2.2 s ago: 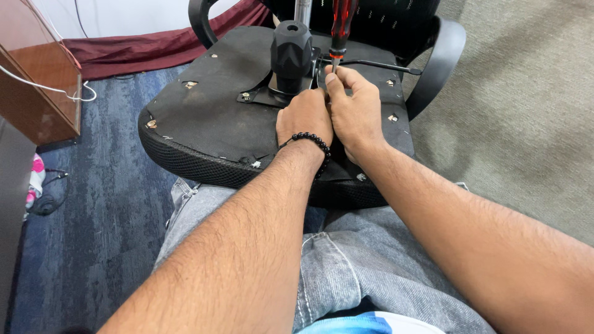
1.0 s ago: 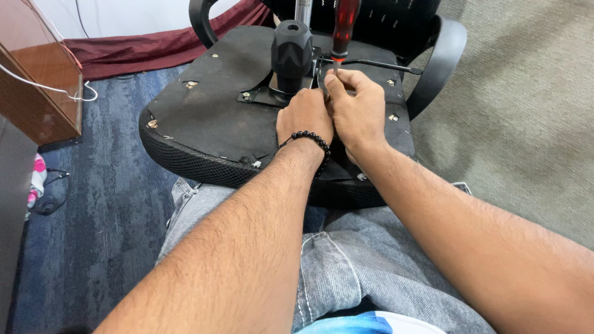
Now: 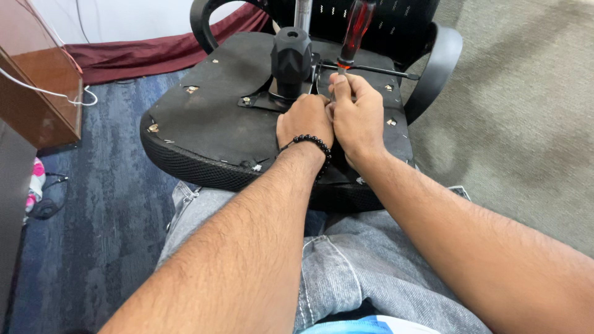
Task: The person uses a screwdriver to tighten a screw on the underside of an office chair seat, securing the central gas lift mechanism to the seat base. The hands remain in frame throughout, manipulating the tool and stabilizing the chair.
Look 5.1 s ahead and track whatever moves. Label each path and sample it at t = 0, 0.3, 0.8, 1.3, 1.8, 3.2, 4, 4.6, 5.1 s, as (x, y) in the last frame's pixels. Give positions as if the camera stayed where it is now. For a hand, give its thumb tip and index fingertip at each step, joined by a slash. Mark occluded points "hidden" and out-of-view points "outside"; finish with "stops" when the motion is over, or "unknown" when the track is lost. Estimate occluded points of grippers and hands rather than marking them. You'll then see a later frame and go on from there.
red and black screwdriver: (347, 56) (351, 56) (342, 55) (334, 63) (334, 63) (345, 59) (342, 55) (350, 56) (339, 57)
right hand: (336, 77)/(327, 80) (337, 77)/(338, 82) (328, 81)/(332, 87) (323, 87)/(325, 90) (326, 88)/(316, 85) (332, 85)/(326, 81) (331, 83)/(323, 82) (332, 79)/(326, 79) (327, 88)/(321, 85)

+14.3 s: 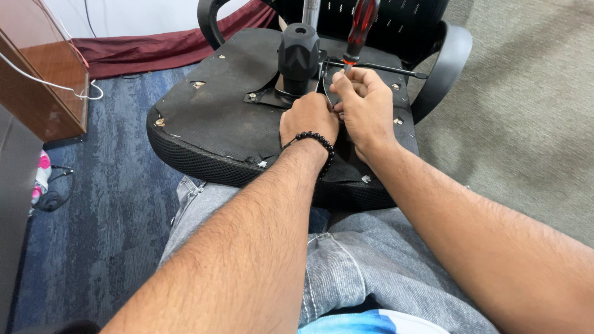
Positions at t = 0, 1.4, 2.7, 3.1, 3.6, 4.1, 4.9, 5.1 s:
red and black screwdriver: (353, 52) (357, 54) (338, 48) (346, 47) (350, 48) (357, 49) (367, 51) (362, 49)

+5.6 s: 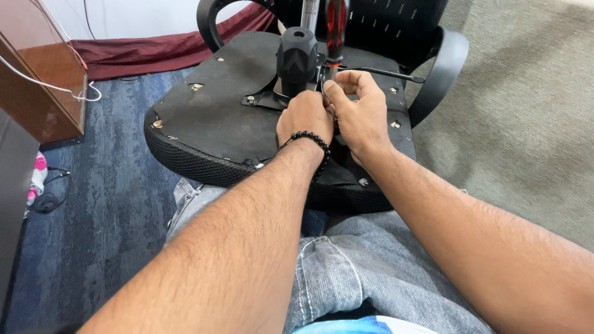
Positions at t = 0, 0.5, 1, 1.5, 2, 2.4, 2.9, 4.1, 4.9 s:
red and black screwdriver: (334, 54) (354, 50) (350, 51) (350, 49) (353, 51) (343, 49) (335, 50) (341, 48) (358, 49)
left hand: (330, 105)/(325, 109) (337, 108)/(332, 106) (334, 99)/(332, 99) (336, 106)/(331, 101) (337, 108)/(331, 104) (334, 104)/(329, 106) (335, 102)/(328, 103) (336, 97)/(331, 110) (338, 105)/(334, 106)
right hand: (329, 84)/(335, 79) (344, 80)/(337, 81) (340, 78)/(332, 75) (338, 77)/(331, 75) (334, 81)/(337, 83) (326, 84)/(337, 79) (327, 79)/(321, 82) (332, 84)/(334, 82) (338, 82)/(341, 85)

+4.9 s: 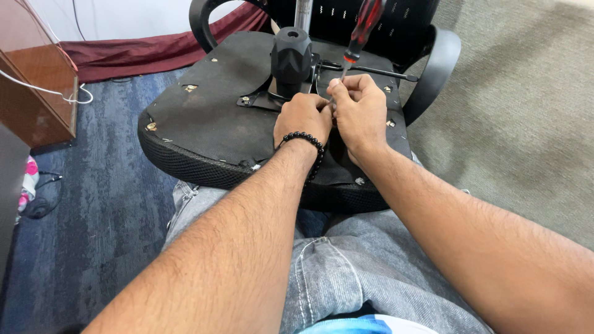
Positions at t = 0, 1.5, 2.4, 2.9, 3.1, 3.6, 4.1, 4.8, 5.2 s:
red and black screwdriver: (354, 49) (340, 44) (329, 51) (349, 50) (351, 53) (348, 48) (350, 46) (340, 49) (339, 47)
left hand: (333, 106)/(330, 107) (331, 99)/(324, 110) (319, 101)/(318, 112) (327, 103)/(326, 107) (332, 107)/(327, 107) (330, 107)/(328, 109) (333, 103)/(328, 105) (331, 103)/(325, 109) (330, 102)/(325, 109)
right hand: (333, 82)/(336, 86) (327, 85)/(334, 84) (321, 83)/(323, 85) (326, 84)/(334, 83) (332, 80)/(336, 86) (331, 85)/(337, 83) (332, 84)/(339, 84) (331, 81)/(329, 82) (328, 86)/(331, 83)

